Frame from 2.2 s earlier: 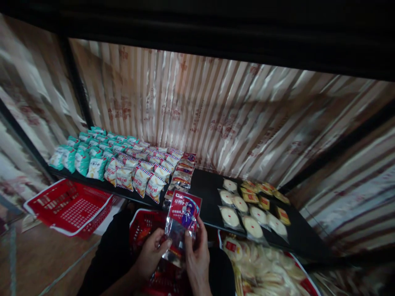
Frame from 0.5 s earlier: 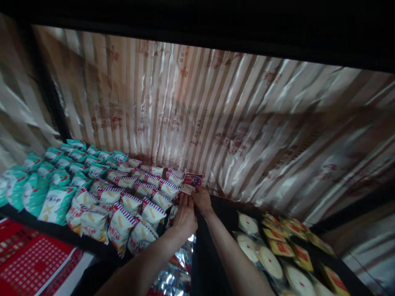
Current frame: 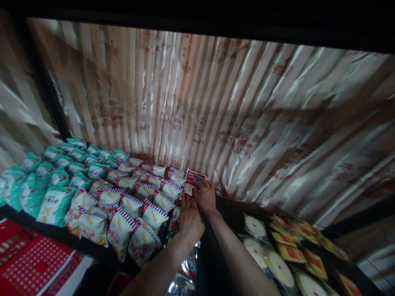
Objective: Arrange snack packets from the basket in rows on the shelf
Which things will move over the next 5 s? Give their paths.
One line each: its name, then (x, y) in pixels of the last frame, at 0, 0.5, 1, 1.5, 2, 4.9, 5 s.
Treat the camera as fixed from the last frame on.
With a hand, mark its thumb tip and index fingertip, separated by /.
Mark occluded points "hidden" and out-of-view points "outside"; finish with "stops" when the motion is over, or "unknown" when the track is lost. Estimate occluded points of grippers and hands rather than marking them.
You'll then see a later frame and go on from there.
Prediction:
left hand: (198, 216)/(194, 199) (199, 214)/(196, 199) (201, 216)/(195, 197) (200, 215)/(194, 196) (208, 230)/(211, 216) outside outside
right hand: (197, 189)/(195, 185) (186, 183)/(189, 180) (187, 182)/(189, 177) (187, 180)/(185, 177) (214, 203)/(212, 196) unknown

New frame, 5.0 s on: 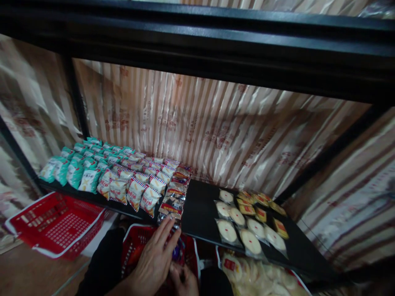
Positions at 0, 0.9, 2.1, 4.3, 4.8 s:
red and purple foil snack packet: hidden (195, 219) (179, 184) stops
left hand: (167, 250)/(180, 232) (177, 241)/(183, 226) (175, 204)/(177, 191) unknown

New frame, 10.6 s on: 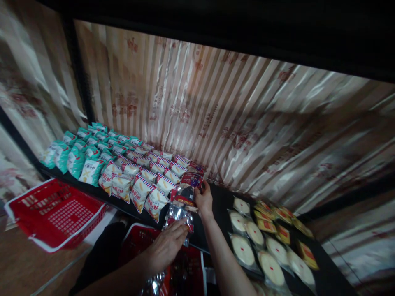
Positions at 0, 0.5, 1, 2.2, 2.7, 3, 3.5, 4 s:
left hand: (182, 239)/(191, 232) (182, 237)/(192, 238) (177, 238)/(190, 237) (169, 228)/(178, 213) (171, 227)/(178, 213) (172, 226)/(177, 212) (173, 225)/(178, 212) (173, 228)/(180, 216)
right hand: (196, 188)/(203, 180) (196, 189)/(198, 180) (191, 191)/(198, 184) (197, 188)/(200, 180) (198, 193)/(202, 186) (195, 189)/(197, 181) (188, 188)/(192, 183) (188, 188)/(188, 183)

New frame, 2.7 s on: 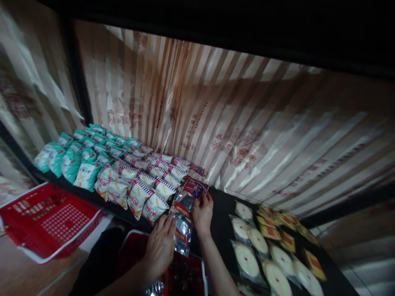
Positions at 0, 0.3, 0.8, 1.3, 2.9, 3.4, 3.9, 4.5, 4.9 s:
red and purple foil snack packet: hidden hidden hidden hidden (153, 291) (148, 282) outside outside (197, 266)
left hand: (169, 236)/(177, 220) (171, 235)/(176, 219) (172, 234)/(178, 219) (172, 238)/(180, 225) outside (140, 284)/(142, 288) outside outside (174, 294)/(175, 267)
right hand: (198, 199)/(202, 191) (195, 194)/(198, 185) (188, 193)/(192, 187) (187, 194)/(188, 188) unknown

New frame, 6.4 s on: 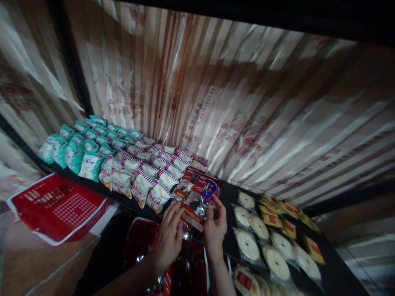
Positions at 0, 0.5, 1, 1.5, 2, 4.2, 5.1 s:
red and purple foil snack packet: (200, 201) (233, 213) (225, 213) (207, 199) (195, 180) (198, 181) (198, 181)
left hand: (177, 223)/(185, 209) (195, 230)/(194, 204) (194, 223)/(196, 204) (193, 220)/(195, 208) (192, 215)/(194, 205) outside outside/(171, 282)
right hand: (210, 205)/(214, 198) (243, 221)/(248, 215) (235, 220)/(239, 213) (217, 202)/(219, 195) (207, 181)/(206, 177) (154, 277)/(150, 294) unknown

